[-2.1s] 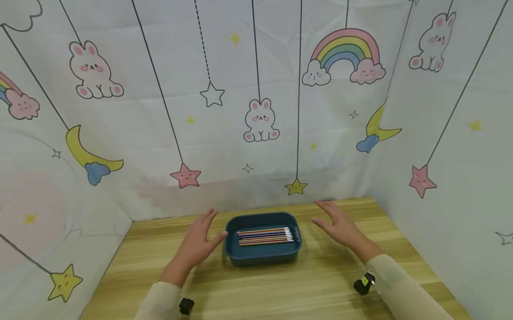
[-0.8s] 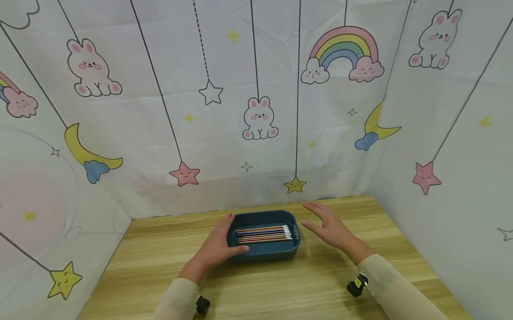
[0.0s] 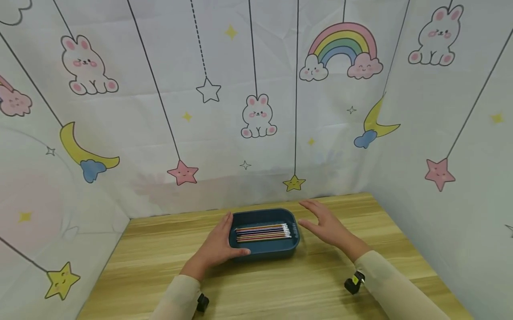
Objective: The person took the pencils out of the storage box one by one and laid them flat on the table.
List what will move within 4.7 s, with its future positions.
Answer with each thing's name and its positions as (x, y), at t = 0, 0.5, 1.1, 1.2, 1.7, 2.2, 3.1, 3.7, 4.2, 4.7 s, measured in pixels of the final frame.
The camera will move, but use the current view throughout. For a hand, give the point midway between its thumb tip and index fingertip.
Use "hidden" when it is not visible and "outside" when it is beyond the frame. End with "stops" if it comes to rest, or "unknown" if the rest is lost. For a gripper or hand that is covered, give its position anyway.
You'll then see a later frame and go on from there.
right hand: (294, 210) (276, 212) (260, 222) (259, 223) (254, 231) (251, 236) (251, 242) (251, 242) (251, 241) (251, 235)

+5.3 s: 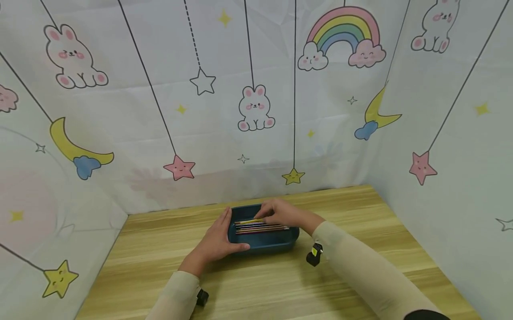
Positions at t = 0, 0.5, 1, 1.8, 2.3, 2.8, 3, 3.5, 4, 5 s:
yellow pencil: (267, 220) (284, 213) (303, 204) (324, 197) (327, 196) (329, 204) stops
right hand: (254, 219) (270, 213) (289, 205) (310, 198) (313, 198) (314, 204) (315, 205) (316, 206) (316, 206) (314, 200)

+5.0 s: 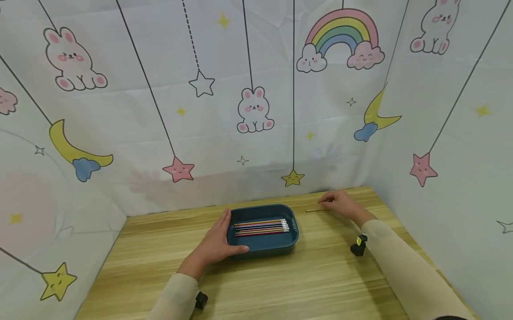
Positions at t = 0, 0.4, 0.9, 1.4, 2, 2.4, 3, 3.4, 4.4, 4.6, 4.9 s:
right hand: (313, 202) (302, 201) (289, 203) (272, 211) (257, 220) (252, 228) (249, 233) stops

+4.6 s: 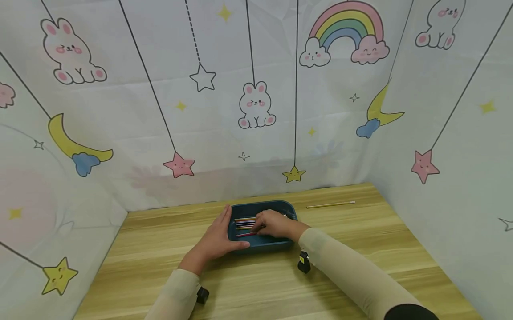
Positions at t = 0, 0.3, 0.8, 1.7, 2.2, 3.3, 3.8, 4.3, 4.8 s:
red pencil: (262, 233) (262, 232) (265, 220) (291, 207) (308, 203) (330, 200) (332, 203) (332, 205) (332, 207)
right hand: (250, 232) (250, 231) (252, 221) (278, 208) (296, 204) (317, 202) (321, 204) stops

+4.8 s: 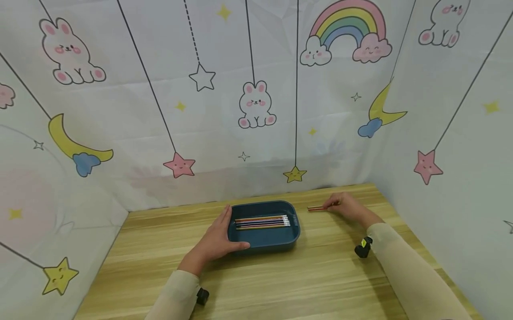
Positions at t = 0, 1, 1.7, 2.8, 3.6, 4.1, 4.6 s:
right hand: (319, 207) (319, 207) (320, 207) (276, 211) (256, 223) (253, 226) (252, 227)

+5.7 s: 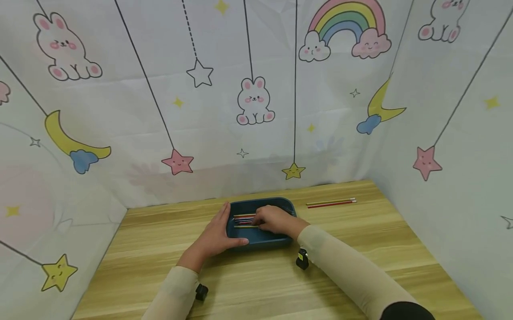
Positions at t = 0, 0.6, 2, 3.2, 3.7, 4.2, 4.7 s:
yellow pencil: (261, 226) (261, 226) (279, 211) (318, 201) (329, 199) (332, 200) (332, 202)
right hand: (251, 225) (252, 226) (271, 210) (308, 201) (319, 198) (322, 199) (324, 202)

